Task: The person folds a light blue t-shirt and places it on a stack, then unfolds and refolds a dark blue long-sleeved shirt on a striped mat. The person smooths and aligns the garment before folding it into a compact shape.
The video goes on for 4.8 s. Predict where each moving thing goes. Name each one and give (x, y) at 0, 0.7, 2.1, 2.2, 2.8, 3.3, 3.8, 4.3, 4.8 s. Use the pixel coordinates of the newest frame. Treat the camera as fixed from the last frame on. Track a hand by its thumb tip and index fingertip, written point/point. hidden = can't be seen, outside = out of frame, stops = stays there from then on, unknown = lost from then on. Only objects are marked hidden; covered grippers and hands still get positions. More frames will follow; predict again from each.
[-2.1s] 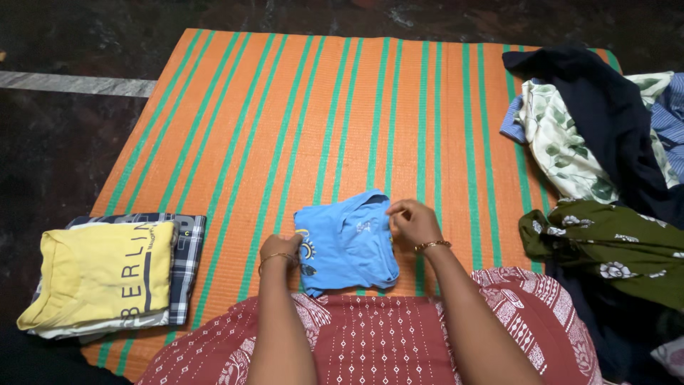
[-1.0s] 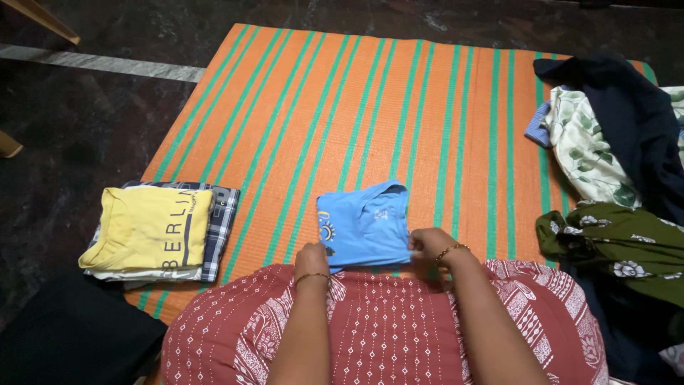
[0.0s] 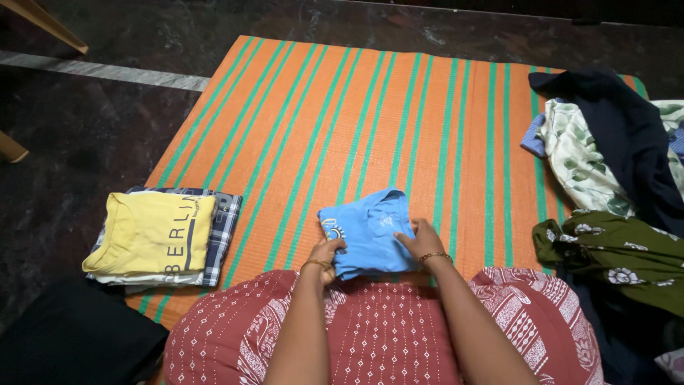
light blue t-shirt: (370, 235) (382, 233) (325, 358) (297, 365) (172, 326) (140, 283) (150, 266) (169, 265) (146, 258)
left hand: (345, 243)/(342, 236) (372, 254)/(353, 233) (291, 367)/(258, 321) (268, 380)/(238, 334) (161, 365)/(105, 339) (153, 310)/(94, 312) (171, 301)/(116, 319) (197, 296)/(158, 303) (210, 282)/(178, 272)
right hand: (393, 235)/(414, 221) (399, 234)/(391, 231) (355, 324)/(347, 263) (326, 328)/(315, 263) (231, 277)/(201, 231) (190, 236)/(153, 209) (194, 213)/(161, 198) (227, 252)/(204, 237) (227, 270)/(211, 245)

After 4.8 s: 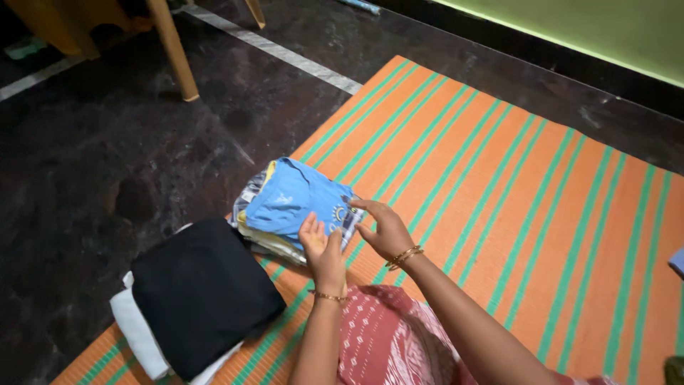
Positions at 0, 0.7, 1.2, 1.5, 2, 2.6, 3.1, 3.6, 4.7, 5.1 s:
left hand: (339, 232)/(313, 213) (450, 247)/(430, 217) (518, 280)/(510, 251) (555, 299)/(549, 270) (644, 347)/(648, 315) outside outside outside outside outside
right hand: (357, 227)/(353, 202) (474, 247)/(472, 228) (540, 272)/(539, 253) (575, 288)/(576, 270) (666, 326)/(677, 308) outside outside outside outside outside

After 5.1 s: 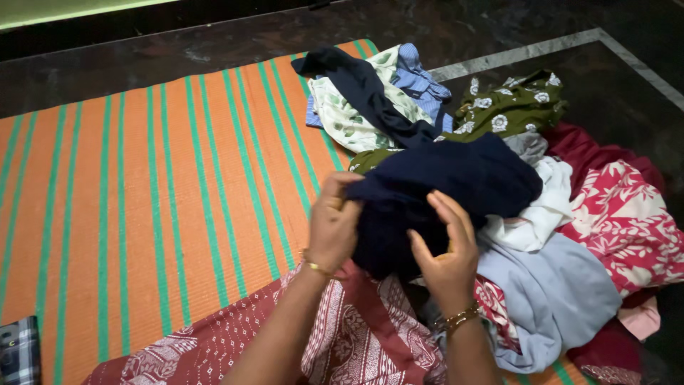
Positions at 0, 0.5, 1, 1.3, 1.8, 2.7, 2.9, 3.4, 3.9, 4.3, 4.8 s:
dark blue long-sleeved shirt: (438, 196) (263, 219) (150, 262) (188, 250) (191, 249) (191, 249) (198, 247) (180, 256) (174, 267) (180, 267) (155, 273)
left hand: (361, 194)/(362, 179) (73, 212)/(69, 202) outside (10, 302)/(4, 276) (177, 307)/(161, 290) (226, 324)/(218, 292) (230, 321)/(223, 285) (230, 291)/(222, 263) (235, 299)/(231, 279) (232, 310)/(227, 287) (220, 283)/(195, 257)
right hand: (412, 231)/(432, 197) (380, 233)/(382, 207) (329, 202)/(330, 195) (283, 203)/(279, 191) (250, 256)/(246, 247) (304, 236)/(309, 212) (320, 244)/(326, 225) (266, 258)/(258, 231) (268, 266)/(263, 260) (278, 265)/(269, 253) (232, 286)/(213, 273)

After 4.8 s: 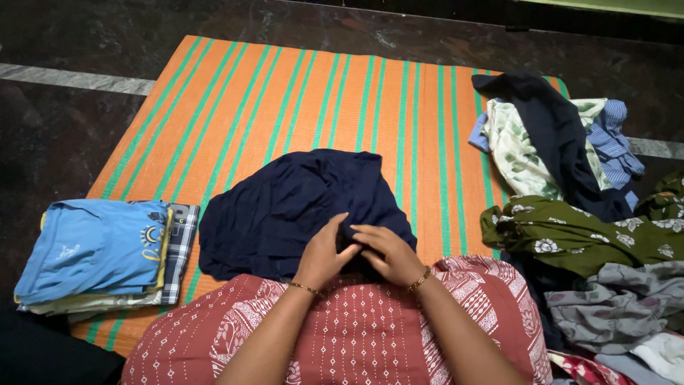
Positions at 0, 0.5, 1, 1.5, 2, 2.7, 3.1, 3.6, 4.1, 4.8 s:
dark blue long-sleeved shirt: (310, 212) (299, 214) (299, 214) (302, 214) (303, 213) (306, 213) (298, 212) stops
left hand: (355, 246)/(344, 213) (278, 207)/(279, 193) (276, 213)/(270, 199) (283, 209)/(283, 201) (290, 219)/(284, 202) (286, 215)/(292, 210) (270, 208)/(274, 202) (285, 213)/(280, 199) (356, 259)/(354, 249) (348, 243)/(349, 238)
right hand: (364, 254)/(356, 235) (364, 265)/(373, 245) (369, 253)/(380, 238) (379, 248)/(375, 231) (401, 230)/(399, 219) (404, 222)/(405, 212) (391, 254)/(386, 247) (358, 276)/(355, 266) (360, 260)/(367, 240) (371, 253)/(370, 242)

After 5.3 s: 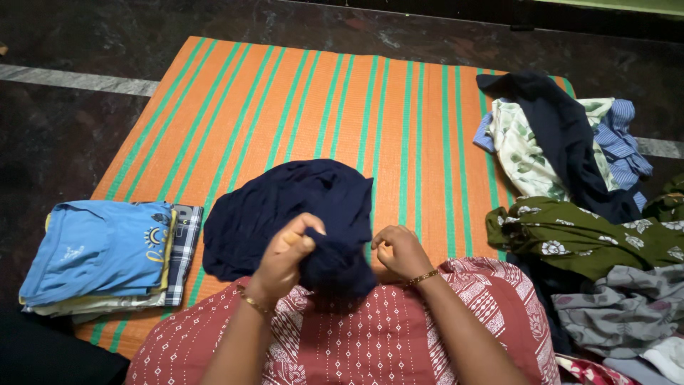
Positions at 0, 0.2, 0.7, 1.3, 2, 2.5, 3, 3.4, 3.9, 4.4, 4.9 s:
dark blue long-sleeved shirt: (297, 219) (297, 221) (298, 218) (299, 220) (293, 236) (275, 241) (320, 243) (308, 236) (311, 239) (309, 234) (346, 253)
left hand: (311, 240)/(319, 235) (307, 232)/(314, 228) (323, 229)/(325, 226) (309, 228)/(310, 226) (197, 193)/(194, 188) (96, 210)/(98, 205) (280, 211)/(272, 202) (360, 238)/(357, 239) (304, 219)/(303, 224) (334, 242)/(333, 246) (290, 232)/(293, 240)
right hand: (380, 247)/(376, 244) (370, 249)/(368, 243) (382, 239)/(380, 235) (369, 269)/(375, 254) (366, 265)/(365, 258) (378, 254)/(380, 253) (386, 245)/(380, 241) (375, 251)/(376, 245) (369, 256)/(367, 238) (359, 259)/(357, 245) (444, 230)/(450, 222)

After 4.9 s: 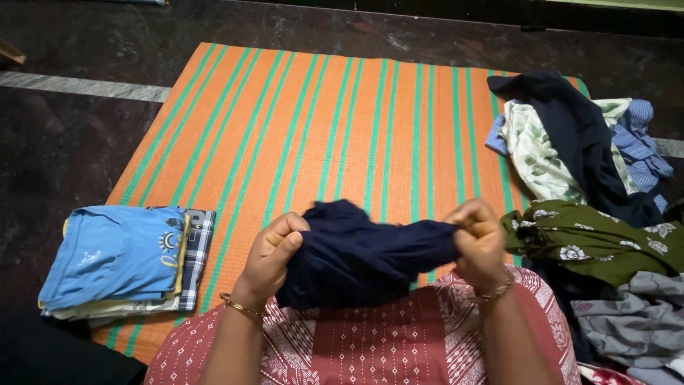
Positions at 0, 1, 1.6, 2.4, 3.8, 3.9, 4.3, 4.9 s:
left hand: (300, 235)/(302, 242) (276, 215)/(282, 219) (293, 224)/(290, 225) (285, 214)/(284, 222) (330, 237)/(328, 217) (357, 250)/(356, 225) (357, 242)/(354, 239) (307, 226)/(308, 225)
right hand: (454, 233)/(459, 225) (395, 235)/(392, 232) (424, 228)/(420, 223) (369, 258)/(376, 242) (387, 244)/(390, 239) (380, 253)/(383, 247) (377, 262)/(378, 246) (425, 223)/(421, 217)

